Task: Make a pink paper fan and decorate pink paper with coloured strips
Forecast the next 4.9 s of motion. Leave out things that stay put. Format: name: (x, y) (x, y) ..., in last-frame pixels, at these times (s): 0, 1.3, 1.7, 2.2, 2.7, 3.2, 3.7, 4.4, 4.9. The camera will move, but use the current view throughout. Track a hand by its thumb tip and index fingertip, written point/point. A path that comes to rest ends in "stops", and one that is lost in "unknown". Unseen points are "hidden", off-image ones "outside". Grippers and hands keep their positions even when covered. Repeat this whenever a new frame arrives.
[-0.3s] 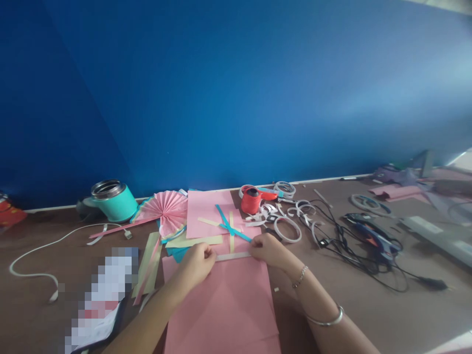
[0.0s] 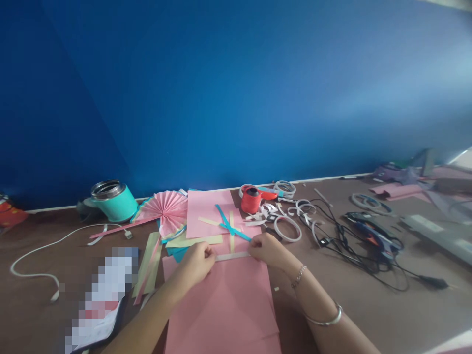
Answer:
large pink paper sheet: (223, 298) (223, 298) (223, 298) (223, 298) (223, 298) (224, 294) (225, 293) (224, 293) (224, 288)
left hand: (212, 255)/(212, 261) (210, 256)/(213, 261) (210, 256)/(213, 261) (209, 258)/(214, 261) (209, 258)/(214, 259) (207, 254)/(211, 252) (212, 274)/(221, 260) (201, 295)/(218, 277) (211, 300)/(223, 281)
right hand: (255, 252)/(254, 257) (255, 253)/(253, 257) (255, 253)/(253, 257) (255, 254)/(252, 258) (256, 254)/(253, 256) (250, 249)/(256, 251) (249, 250)/(256, 252) (255, 246)/(258, 252) (224, 257)/(221, 264)

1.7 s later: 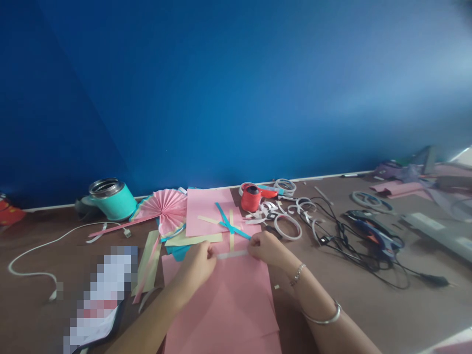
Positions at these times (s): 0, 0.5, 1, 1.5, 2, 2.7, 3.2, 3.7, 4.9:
large pink paper sheet: (222, 296) (222, 296) (222, 296) (224, 292) (224, 292) (224, 291) (224, 287) stops
left hand: (210, 255)/(213, 260) (209, 256)/(213, 260) (209, 257)/(214, 257) (206, 253)/(211, 250) (211, 272)/(221, 258) (201, 293)/(218, 276) (210, 299)/(222, 279) (216, 299)/(226, 279) (217, 298)/(224, 277)
right hand: (255, 251)/(253, 255) (255, 252)/(252, 256) (256, 252)/(252, 254) (249, 247)/(256, 249) (249, 248)/(256, 251) (255, 244)/(258, 250) (223, 255)/(220, 262) stops

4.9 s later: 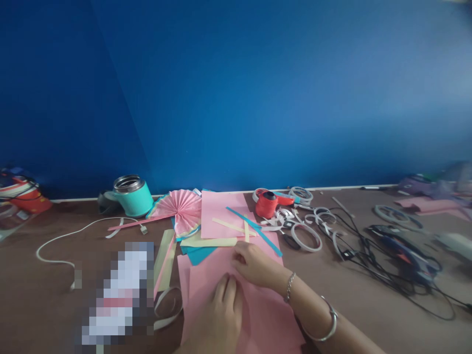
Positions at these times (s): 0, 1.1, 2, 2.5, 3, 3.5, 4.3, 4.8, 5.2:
large pink paper sheet: (240, 293) (240, 293) (241, 292) (243, 295) (244, 295) (250, 339) stops
blue paper strip: (267, 240) (267, 240) (267, 240) (267, 240) (272, 243) (272, 273) (228, 279) (223, 287) (221, 287)
left hand: (232, 307)/(239, 285) (231, 307)/(239, 286) (237, 311)/(242, 297) (242, 316)/(246, 305) (242, 316)/(245, 307) (223, 251)/(218, 229) (204, 268)/(200, 277) (197, 276)/(194, 284) (195, 278)/(193, 286)
right hand: (239, 262)/(237, 265) (236, 257)/(237, 263) (273, 228)/(275, 237) (269, 238)/(270, 240) (273, 241)/(274, 245) (266, 268)/(263, 264) (248, 266)/(241, 267) (248, 274)/(239, 271) (249, 275)/(239, 269)

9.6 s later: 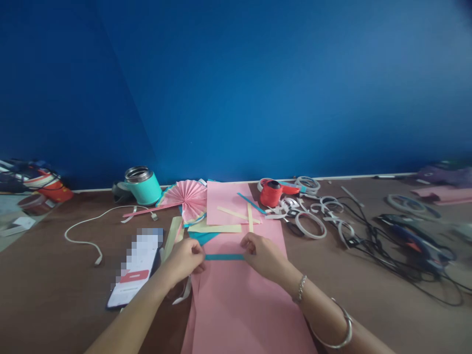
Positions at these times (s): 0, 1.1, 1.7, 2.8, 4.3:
left hand: (202, 258)/(203, 259) (204, 258)/(202, 259) (200, 260)/(201, 262) (195, 258)/(199, 259) (259, 311)/(263, 275)
right hand: (252, 257)/(243, 249) (253, 258)/(244, 250) (253, 259)/(243, 249) (255, 248)/(250, 245) (267, 253)/(264, 254)

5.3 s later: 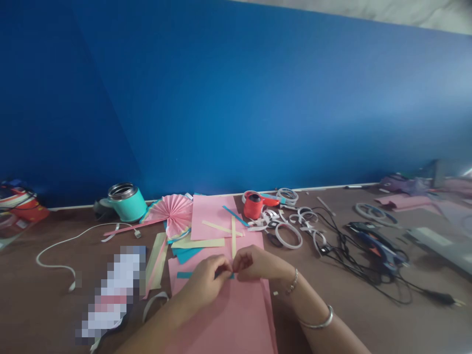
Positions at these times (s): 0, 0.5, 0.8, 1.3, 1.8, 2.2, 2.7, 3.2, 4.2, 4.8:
large pink paper sheet: (220, 315) (208, 304) (206, 297) (205, 297) (205, 297) (208, 300) (218, 296) (223, 292) (222, 300) (221, 301)
blue paper strip: (206, 275) (204, 254) (203, 248) (203, 248) (204, 249) (205, 252) (206, 252) (214, 261) (216, 258) (222, 258)
left hand: (227, 273)/(232, 277) (222, 266)/(224, 273) (220, 264)/(222, 270) (218, 265)/(220, 270) (218, 267)/(220, 272) (218, 269)/(219, 274) (216, 267)/(212, 272) (214, 263)/(211, 271) (220, 264)/(218, 269) (219, 256)/(219, 266)
right hand: (240, 279)/(233, 273) (237, 269)/(234, 268) (234, 268)/(225, 268) (232, 268)/(224, 268) (235, 268)/(226, 262) (240, 265)/(233, 262) (245, 262)/(236, 263) (246, 261)/(238, 263) (255, 243)/(252, 245) (235, 264)/(234, 265)

